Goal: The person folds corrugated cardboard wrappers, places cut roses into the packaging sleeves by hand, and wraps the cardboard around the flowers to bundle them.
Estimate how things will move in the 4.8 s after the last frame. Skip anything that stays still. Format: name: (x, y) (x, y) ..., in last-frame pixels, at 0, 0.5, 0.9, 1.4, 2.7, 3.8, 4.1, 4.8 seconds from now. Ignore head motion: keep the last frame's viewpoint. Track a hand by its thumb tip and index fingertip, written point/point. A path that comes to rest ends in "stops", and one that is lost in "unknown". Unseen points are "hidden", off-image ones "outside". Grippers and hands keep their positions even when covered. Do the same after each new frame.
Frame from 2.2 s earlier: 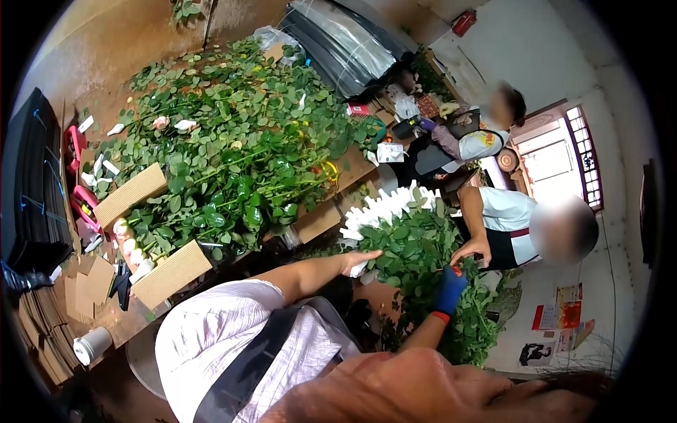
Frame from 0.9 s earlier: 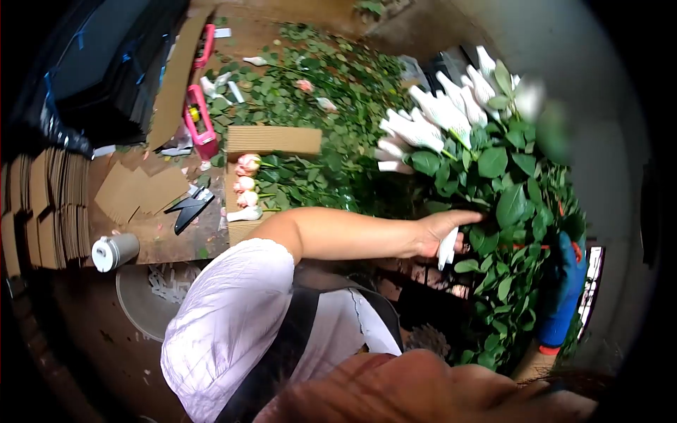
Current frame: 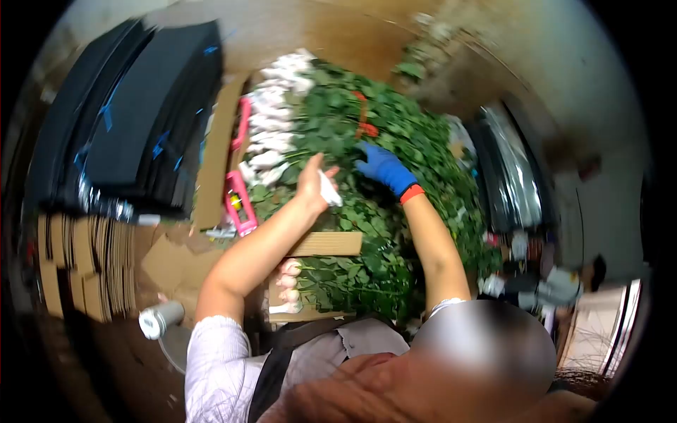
bundle of roses with white bud nets: hidden outside outside (494, 400) (506, 379) (350, 89) (346, 116) (330, 209)
bunch of white foam bud nets: (329, 190) (440, 290) (423, 363) (404, 392) (394, 365) (215, 208) (240, 291) (250, 335)
left hand: (319, 153)/(322, 161) (469, 272)/(469, 270) (442, 363)/(442, 364) (432, 399)/(413, 398) (443, 334)/(461, 337) (187, 165)/(189, 157) (251, 277)/(250, 274) (281, 304)/(271, 309)
right hand: (357, 163)/(356, 148) (501, 368)/(514, 360) outside (496, 412)/(509, 402) (592, 343)/(597, 325) (362, 96)/(363, 67) (365, 104)/(365, 77) (308, 310)/(315, 299)

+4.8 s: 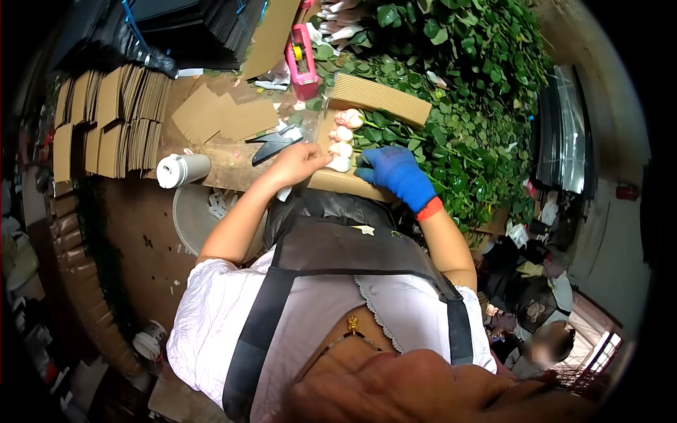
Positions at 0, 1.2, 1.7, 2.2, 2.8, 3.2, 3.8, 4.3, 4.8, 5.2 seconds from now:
corrugated cardboard wrapper: (370, 135) (370, 135) (370, 135) (370, 135) (370, 135) (370, 135) (370, 135) (370, 135) (370, 135) (366, 153)
small flat cardboard sheet: (245, 119) (245, 119) (245, 119) (245, 119) (245, 119) (245, 119) (242, 118) (354, 138) (354, 142) (354, 147)
left hand: (330, 160)/(315, 166) (339, 169)/(335, 124) (341, 155)/(338, 132) (346, 143)/(336, 121) (349, 134)/(337, 120) (349, 135)/(337, 122) (253, 129)/(245, 105) (323, 141)/(320, 126) (344, 168)/(357, 125) (345, 166)/(356, 124)
right hand: (359, 173)/(367, 165) (357, 159)/(361, 152) (360, 143)/(363, 140) (361, 134)/(362, 125) (366, 135)/(367, 126) (356, 129)/(355, 113) (372, 142)/(373, 124) (363, 143)/(360, 143) (372, 150)/(379, 157) (363, 210)/(365, 194)

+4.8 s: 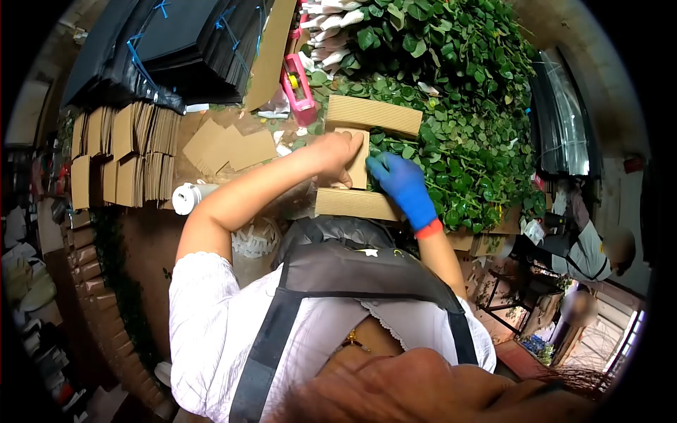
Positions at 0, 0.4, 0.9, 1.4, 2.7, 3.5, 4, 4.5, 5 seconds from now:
corrugated cardboard wrapper: (368, 157) (367, 169) (372, 147) (368, 152) (361, 153) (356, 155) (355, 153) (359, 156) (371, 157)
black plier stapler: (279, 167) (279, 167) (279, 167) (279, 167) (299, 166) (284, 192) (282, 138) (288, 130) (430, 167)
left hand: (347, 184)/(354, 142) (347, 182)/(353, 141) (353, 160)/(353, 148) (345, 177)/(352, 163) (293, 183)/(298, 165) (295, 181)/(291, 177) (292, 126)/(289, 123) (280, 144)/(273, 129) (377, 186)/(390, 141)
right hand: (370, 163)/(379, 170) (370, 224)/(371, 207) (364, 156)/(369, 146) (371, 123)/(366, 109) (372, 176)/(358, 153) (371, 173)/(358, 152) (373, 174)/(359, 153) (355, 188)/(359, 155) (410, 184)/(427, 158)

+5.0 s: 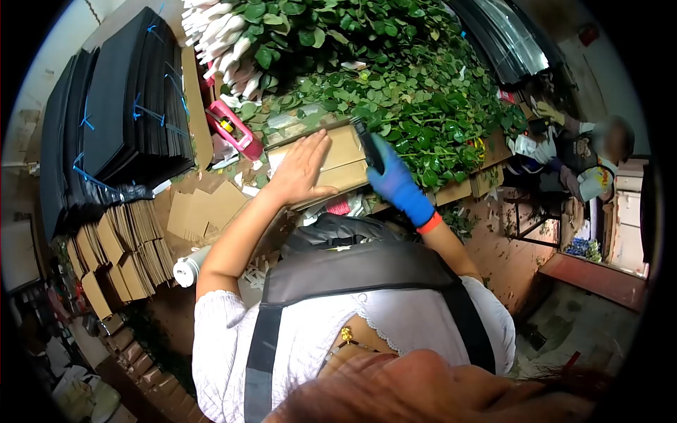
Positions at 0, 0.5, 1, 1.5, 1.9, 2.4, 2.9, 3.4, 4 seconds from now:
black plier stapler: (369, 147) (381, 170) (343, 160) (251, 189) (235, 200) stops
strip of clear tape: hidden hidden hidden hidden hidden (252, 155) (301, 174) (295, 173) (294, 179)
left hand: (336, 186)/(327, 139) (341, 186)/(333, 143) (336, 186)/(315, 151) (265, 191)/(254, 173) (237, 133)/(243, 142) (253, 154)/(250, 162) (302, 174)/(292, 189) (298, 176)/(293, 186) (295, 202)/(281, 221)
right hand: (369, 167)/(374, 134) (387, 194)/(389, 164) (358, 199)/(360, 166) (381, 159)/(383, 143) (342, 178)/(341, 158) (363, 171)/(361, 153) (347, 173)/(342, 157) (308, 177)/(300, 165) (307, 178)/(292, 164)

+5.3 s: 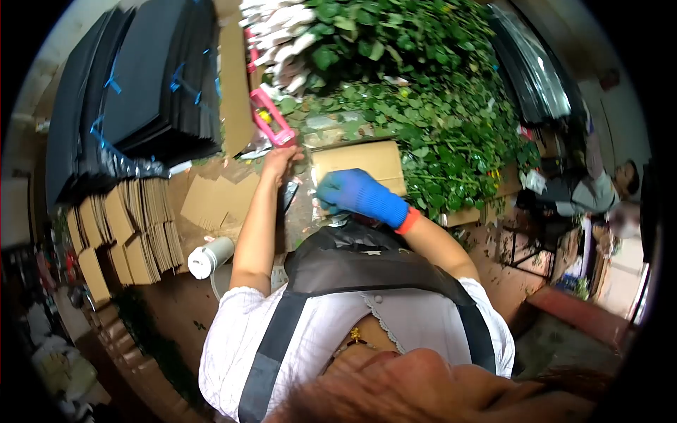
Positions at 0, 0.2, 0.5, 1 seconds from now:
corrugated cardboard wrapper: (358, 173) (363, 175) (376, 184) (352, 172)
left hand: (294, 146)/(299, 151) (296, 138)/(301, 139) (405, 131)/(404, 128) (395, 132)/(390, 122)
right hand: (322, 193)/(324, 199) (336, 205)/(333, 210) (448, 183)/(433, 183) (391, 190)/(386, 192)

